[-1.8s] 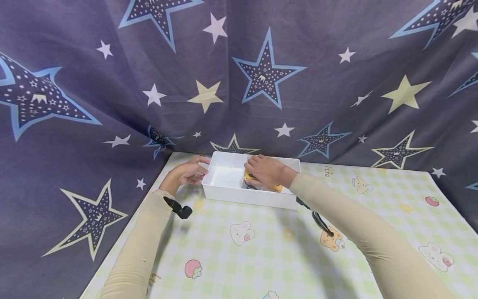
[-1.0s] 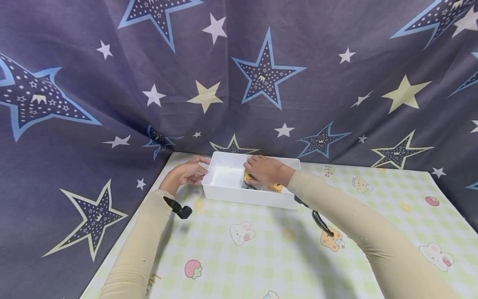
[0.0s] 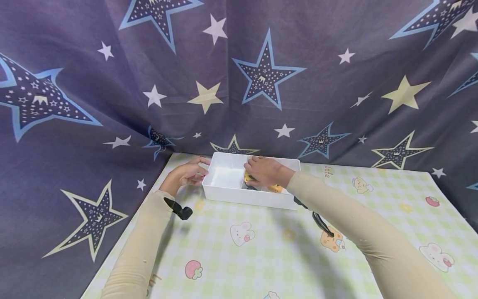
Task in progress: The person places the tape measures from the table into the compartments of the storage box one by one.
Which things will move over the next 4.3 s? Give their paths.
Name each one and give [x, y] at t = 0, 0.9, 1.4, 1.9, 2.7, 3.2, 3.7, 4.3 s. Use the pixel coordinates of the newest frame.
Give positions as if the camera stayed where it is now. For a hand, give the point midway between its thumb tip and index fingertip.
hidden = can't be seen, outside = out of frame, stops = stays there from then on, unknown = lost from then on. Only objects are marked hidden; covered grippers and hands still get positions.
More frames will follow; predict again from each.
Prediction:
right hand: [241, 176] [243, 175] [243, 176] [243, 176] [245, 164] [273, 152] [295, 168] [301, 188]

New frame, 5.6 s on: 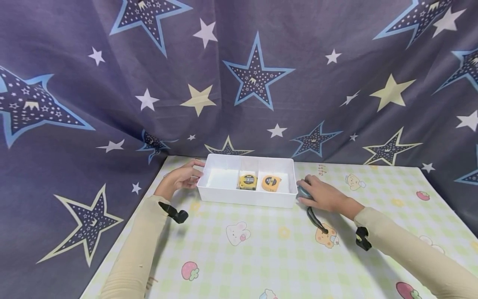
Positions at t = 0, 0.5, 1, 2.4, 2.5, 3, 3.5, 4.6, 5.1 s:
gray and teal tape measure: [305, 192] [305, 192] [305, 192] [314, 182] [314, 180] [313, 167] [298, 152] [238, 134] [216, 136]
right hand: [290, 190] [291, 191] [291, 191] [301, 183] [301, 181] [298, 169] [284, 153] [229, 138] [210, 139]

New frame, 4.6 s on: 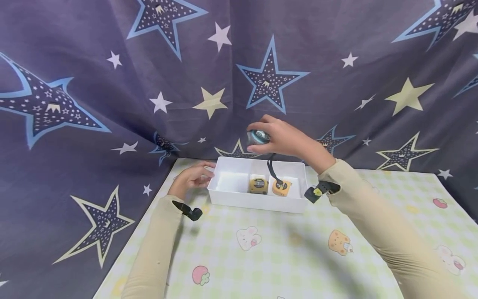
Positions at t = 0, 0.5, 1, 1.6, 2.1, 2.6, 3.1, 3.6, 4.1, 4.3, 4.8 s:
gray and teal tape measure: [258, 138] [237, 140] [224, 141] [224, 146] [235, 152] [235, 152] [229, 157] [227, 162] [223, 169] [222, 171] [224, 174]
right hand: [242, 141] [223, 142] [209, 142] [210, 147] [222, 153] [223, 153] [217, 157] [216, 164] [214, 173] [213, 174] [215, 177]

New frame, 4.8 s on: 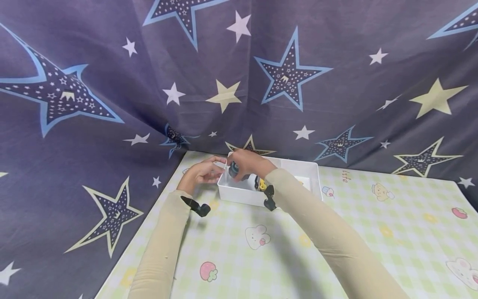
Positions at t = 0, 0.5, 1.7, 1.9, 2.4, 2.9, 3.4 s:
right hand: [226, 173] [227, 173] [231, 173] [232, 173] [234, 170] stops

